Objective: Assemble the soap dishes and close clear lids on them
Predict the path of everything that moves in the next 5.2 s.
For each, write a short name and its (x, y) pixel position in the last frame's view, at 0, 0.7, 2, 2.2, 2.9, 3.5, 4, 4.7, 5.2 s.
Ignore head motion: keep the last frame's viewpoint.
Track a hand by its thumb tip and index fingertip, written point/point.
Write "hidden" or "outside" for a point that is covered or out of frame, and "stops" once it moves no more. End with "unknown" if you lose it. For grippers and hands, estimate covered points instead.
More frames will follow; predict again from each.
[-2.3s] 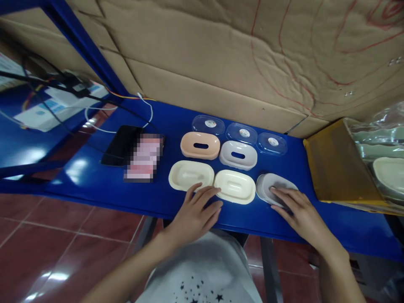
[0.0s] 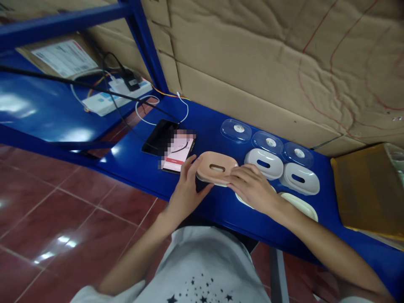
peach soap dish insert: (217, 168) (217, 169) (215, 169) (216, 169) (219, 148) (224, 129) stops
grey soap dish insert: (264, 164) (264, 164) (264, 164) (264, 164) (264, 164) (259, 161) (262, 169) (250, 177) (250, 178)
clear lid with sticker: (236, 130) (236, 130) (218, 167) (216, 168) (220, 146) (225, 126) stops
cream soap dish base: (213, 180) (217, 170) hidden hidden hidden hidden hidden hidden hidden
cream soap dish base: (244, 200) (244, 200) (244, 200) (244, 200) (244, 200) (244, 200) (247, 183) (247, 182) hidden
left hand: (210, 182)/(201, 157) (210, 182)/(209, 168) (210, 182)/(199, 160) (210, 182)/(199, 160) (207, 181)/(203, 160) (234, 202)/(239, 186) (238, 190)/(239, 172) (234, 186)/(238, 170) (235, 187)/(237, 174)
right hand: (231, 184)/(222, 181) (230, 188)/(223, 186) (222, 184)/(221, 159) (218, 185)/(215, 162) (223, 159)/(221, 140) (261, 171)/(255, 164) (272, 184)/(265, 177) (255, 197)/(247, 189) (269, 169)/(267, 154)

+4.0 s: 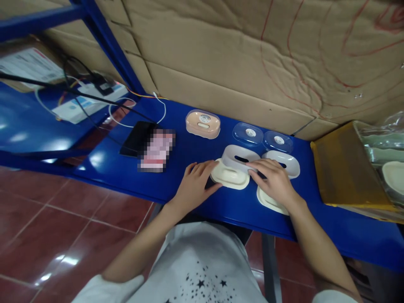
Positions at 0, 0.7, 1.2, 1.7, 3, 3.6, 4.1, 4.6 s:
grey soap dish insert: (241, 159) (228, 168) (229, 169) (230, 172) (229, 171) (229, 171) (230, 167) (237, 138)
clear lid with sticker: (248, 135) (248, 135) (248, 135) (247, 149) (231, 169) (231, 169) (231, 164) (238, 136)
left hand: (220, 183)/(219, 164) (217, 179)/(219, 163) (218, 179)/(218, 167) (219, 182)/(218, 171) (219, 181)/(219, 161) (220, 180)/(218, 161) (218, 178)/(215, 157) (215, 177)/(216, 158)
right hand: (251, 172)/(245, 167) (236, 186)/(228, 180) (249, 158)/(246, 145) (249, 163)/(250, 146) (239, 187)/(231, 167) (240, 186)/(232, 168) (240, 181)/(233, 163) (254, 151)/(249, 131)

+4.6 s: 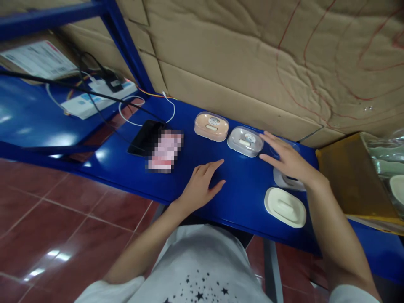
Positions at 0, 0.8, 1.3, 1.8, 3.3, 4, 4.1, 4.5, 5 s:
grey soap dish insert: (288, 180) (288, 180) (278, 182) (243, 188) (249, 188) (249, 186) (249, 186) (247, 189) (246, 192)
cream soap dish base: (285, 207) (266, 201) (245, 191) (236, 197) hidden hidden hidden hidden hidden
left hand: (222, 180)/(225, 161) (243, 210)/(247, 194) (229, 202)/(229, 190) (232, 202)/(234, 171) (232, 199)/(240, 177) (234, 198)/(239, 172) (233, 198)/(238, 172) (232, 200)/(239, 173) (231, 208)/(237, 172)
right hand: (262, 156)/(258, 136) (279, 194)/(269, 181) (277, 197)/(272, 187) (247, 206)/(238, 198) (279, 161)/(281, 148) (256, 178)/(249, 174) (255, 178)/(249, 174) (252, 180)/(246, 178) (250, 182)/(245, 181)

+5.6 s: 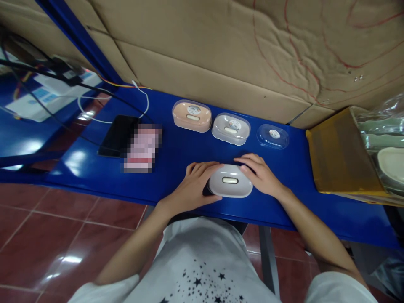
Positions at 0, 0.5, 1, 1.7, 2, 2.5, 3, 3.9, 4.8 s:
peach soap dish insert: (192, 117) (192, 117) (192, 117) (192, 117) (192, 117) (192, 117) (194, 122) (197, 165) (201, 167)
grey soap dish insert: (230, 181) (227, 171) (228, 173) (227, 171) (225, 170) (251, 164) (285, 142) stops
clear lid with sticker: (193, 114) (193, 114) (193, 114) (193, 114) (193, 114) (193, 114) (193, 119) (192, 122) (181, 121)
clear lid with sticker: (273, 136) (271, 146) (256, 155) (227, 169) (225, 169) (252, 161) (285, 139) stops
left hand: (220, 197)/(225, 167) (218, 185)/(214, 155) (218, 186)/(212, 153) (220, 185)/(215, 155) (220, 185)/(217, 156) (218, 183)/(218, 156) (195, 134)/(200, 116) (196, 136)/(194, 119) (200, 182)/(205, 168)
right hand: (242, 166)/(234, 160) (271, 155)/(273, 138) (261, 168)/(256, 149) (233, 188)/(226, 167) (232, 187)/(224, 167) (256, 175)/(253, 158) (269, 154)/(269, 139) (230, 186)/(220, 173) (228, 187)/(219, 173)

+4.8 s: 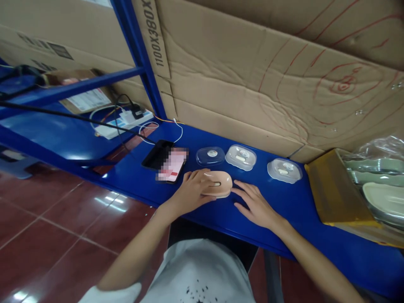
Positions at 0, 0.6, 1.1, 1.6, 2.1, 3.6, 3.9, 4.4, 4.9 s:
peach soap dish insert: (215, 183) (213, 166) (213, 164) (210, 161) stops
grey soap dish insert: (241, 157) (241, 157) (241, 157) (241, 162) (243, 175) (242, 167) (238, 168) stops
grey soap dish insert: (284, 171) (284, 171) (284, 171) (284, 171) (284, 171) (284, 171) (284, 171) (282, 169) (283, 181)
clear lid with sticker: (285, 168) (285, 168) (285, 168) (285, 168) (285, 168) (285, 168) (285, 168) (283, 167) (277, 164)
cream soap dish base: hidden (211, 189) (211, 189) (210, 188) (208, 185) (204, 184) stops
left hand: (213, 197)/(219, 185) (210, 175)/(212, 164) (210, 175)/(213, 163) (218, 200)/(224, 192) (217, 194)/(221, 190) (235, 204)/(238, 204) (231, 203)/(235, 204) stops
right hand: (237, 204)/(230, 190) (233, 215)/(224, 210) (239, 205)/(230, 194) (240, 169)/(239, 154) (240, 159)/(239, 149) (249, 178)/(245, 173) (242, 178)/(238, 173) (288, 172)/(278, 156) unknown

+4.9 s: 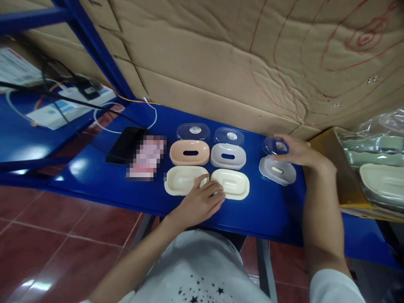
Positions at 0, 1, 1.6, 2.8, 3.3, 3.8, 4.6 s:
grey soap dish insert: (277, 170) (276, 169) (267, 164) (261, 162) stops
clear lid with sticker: (270, 149) (258, 143) stops
cream soap dish base: (186, 180) (186, 180) (186, 180) (186, 180) (193, 178) (192, 174) (188, 178)
cream soap dish base: hidden hidden (259, 167) (273, 194) (272, 194) (272, 195) (265, 190)
left hand: (222, 198)/(224, 199) (223, 199)/(224, 201) (223, 198)/(223, 200) (222, 198)/(223, 200) (205, 190)/(207, 171) (201, 183)/(204, 165) (206, 133)/(201, 126)

